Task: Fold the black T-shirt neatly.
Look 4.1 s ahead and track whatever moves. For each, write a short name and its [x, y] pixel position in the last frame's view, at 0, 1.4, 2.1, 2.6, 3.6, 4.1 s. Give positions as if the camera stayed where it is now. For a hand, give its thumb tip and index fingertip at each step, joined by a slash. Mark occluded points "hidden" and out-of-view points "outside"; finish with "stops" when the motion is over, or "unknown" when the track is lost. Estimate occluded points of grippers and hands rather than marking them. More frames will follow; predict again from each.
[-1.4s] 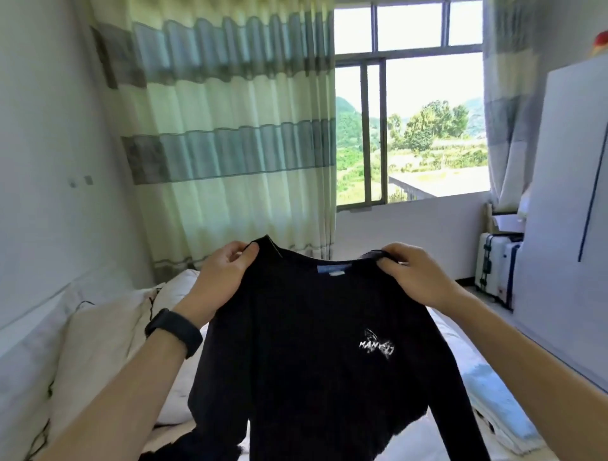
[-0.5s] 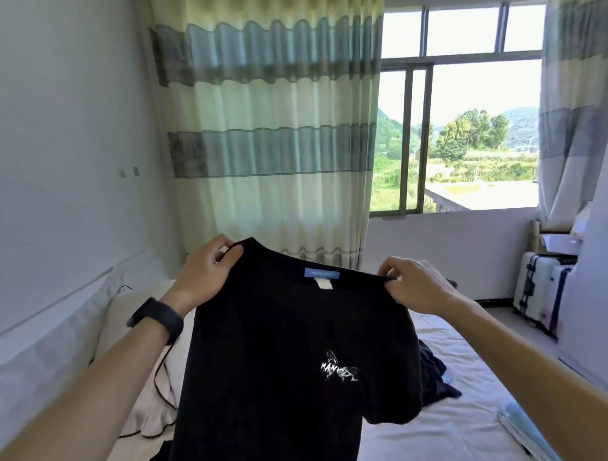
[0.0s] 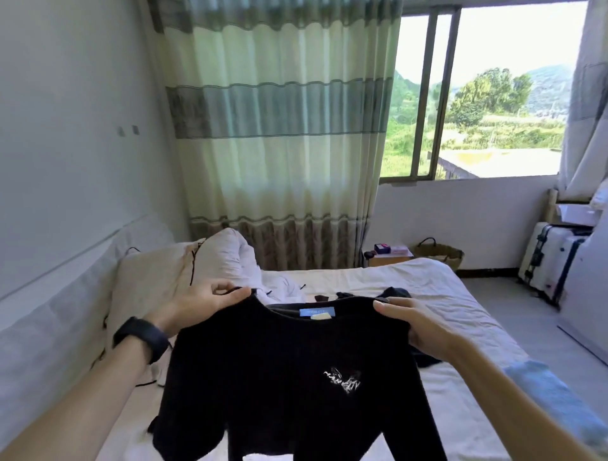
black T-shirt with butterfly print: [306, 394] [304, 402] outside outside [387, 458] [367, 449]
left hand: [252, 289]/[246, 301] [240, 322]/[243, 326] [225, 441]/[225, 438] outside [301, 365]/[294, 368] [300, 371]/[294, 377]
right hand: [370, 311]/[363, 313] [419, 323]/[423, 335] outside outside [452, 352]/[458, 357] [407, 366]/[411, 370]

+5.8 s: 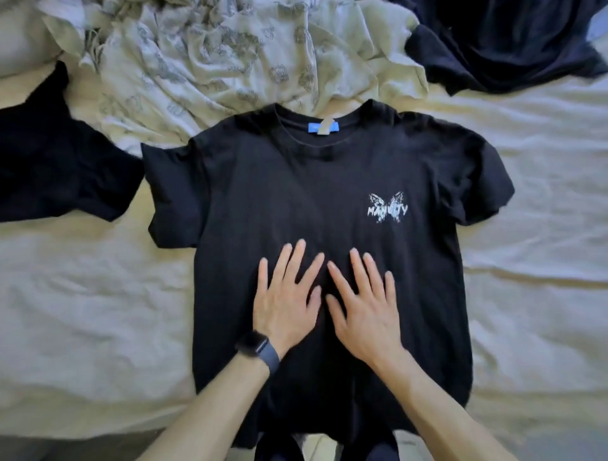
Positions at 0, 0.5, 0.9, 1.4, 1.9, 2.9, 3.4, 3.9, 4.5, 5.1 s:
black T-shirt with butterfly print: [330, 261] [331, 287] [341, 327] [334, 311] [337, 328] [324, 286] [345, 259] [423, 263] [429, 259] [438, 269]
left hand: [311, 295]/[311, 261] [230, 428]/[202, 414] outside/[190, 460] [211, 442]/[199, 434] [213, 460]/[185, 442] [368, 277]/[366, 245] [437, 195]/[431, 164] [495, 165]/[482, 147] [543, 152]/[513, 149] [499, 140]/[541, 144]
right hand: [338, 303]/[343, 270] [440, 424]/[450, 422] [490, 455]/outside [458, 437]/[460, 438] outside/[472, 438] [425, 277]/[436, 246] [492, 177]/[498, 171] [538, 189]/[529, 204] [535, 215]/[532, 234] [525, 222]/[539, 218]

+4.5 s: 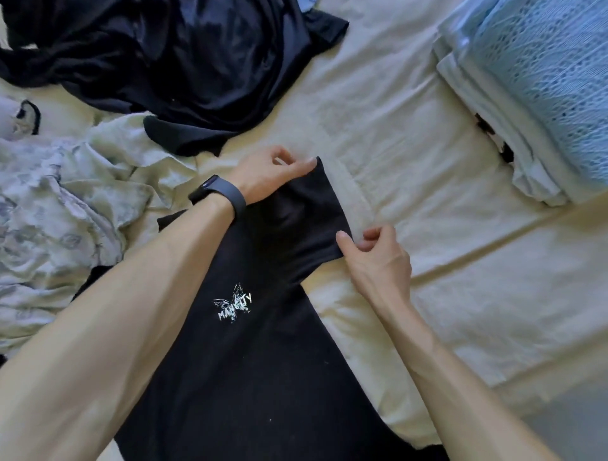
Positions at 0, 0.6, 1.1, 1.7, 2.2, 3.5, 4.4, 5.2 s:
black T-shirt with butterfly print: [242, 347] [216, 382] [212, 399] [222, 379] [221, 375] [199, 381] [119, 454] outside
left hand: [314, 164]/[297, 169] [205, 231]/[224, 227] [186, 280]/[167, 257] [228, 211]/[212, 220] [240, 201]/[235, 215] [226, 297]/[202, 275] [83, 446]/[80, 431] [54, 432]/[56, 419]
right hand: [341, 231]/[361, 242] [291, 279]/[296, 272] [254, 330]/[264, 328] [273, 291]/[272, 295] [275, 290]/[283, 291] [242, 292]/[232, 254] [60, 398]/[55, 374] [8, 387]/[10, 384]

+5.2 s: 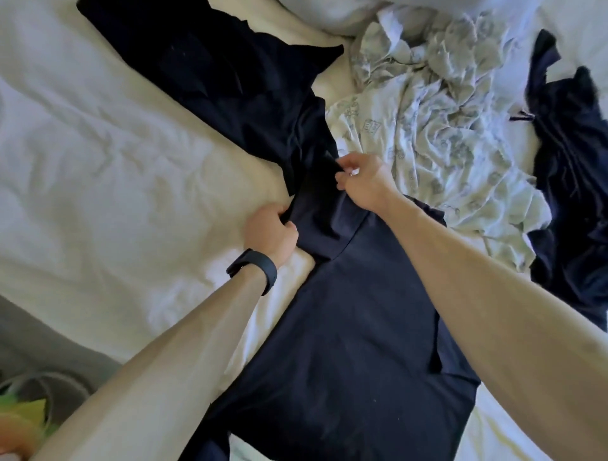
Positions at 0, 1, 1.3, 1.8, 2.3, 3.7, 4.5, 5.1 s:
black T-shirt with butterfly print: [361, 337] [392, 357] [383, 345] [390, 341] [405, 350] outside outside [411, 455]
left hand: [287, 222]/[290, 212] [326, 283]/[335, 268] [319, 272]/[320, 262] [339, 264]/[328, 251] [374, 242]/[390, 217] outside outside [326, 338]/[316, 332]
right hand: [342, 173]/[333, 165] [408, 225]/[411, 235] [387, 198]/[391, 204] [394, 206]/[401, 207] [345, 300]/[389, 285] outside outside outside

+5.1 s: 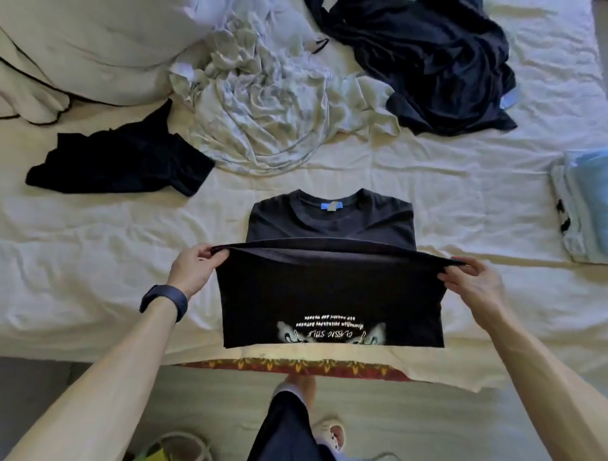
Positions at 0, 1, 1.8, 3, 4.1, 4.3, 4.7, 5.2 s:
black T-shirt with butterfly print: [331, 280] [331, 264] [333, 249] [330, 255] [330, 255] [330, 255] [335, 255] [352, 249]
left hand: [228, 245]/[225, 248] [243, 213]/[244, 221] [246, 221]/[237, 231] [310, 283]/[295, 260] [349, 264]/[345, 240] [367, 299]/[360, 272] [420, 328]/[420, 298] [418, 285]/[414, 284]
right hand: [443, 263]/[447, 258] [423, 217]/[421, 220] [416, 216]/[422, 228] [370, 279]/[383, 265] [375, 260]/[383, 236] [405, 292]/[407, 270] [451, 273]/[446, 253] [453, 269]/[448, 255]

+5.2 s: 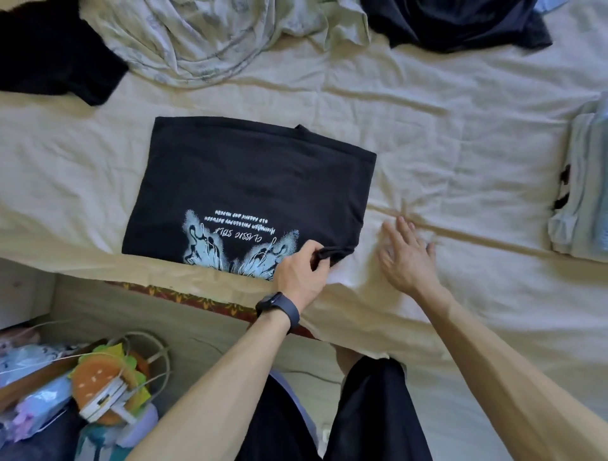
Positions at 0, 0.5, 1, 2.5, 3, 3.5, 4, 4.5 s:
black T-shirt with butterfly print: [255, 198] [236, 193] [189, 191] [184, 182] [189, 186] [198, 188] [184, 196] [162, 280]
left hand: [323, 253]/[321, 251] [293, 246]/[289, 248] [173, 235]/[172, 238] [193, 174]/[200, 144] [197, 230]/[202, 200] [144, 232]/[129, 217] [119, 242]/[124, 245] [85, 329]/[84, 309]
right hand: [382, 241]/[388, 222] [339, 181]/[345, 185] [254, 135]/[256, 135] [195, 202]/[212, 179] [221, 133]/[238, 112] [215, 262]/[237, 248] [217, 257]/[217, 269] [199, 355]/[201, 347]

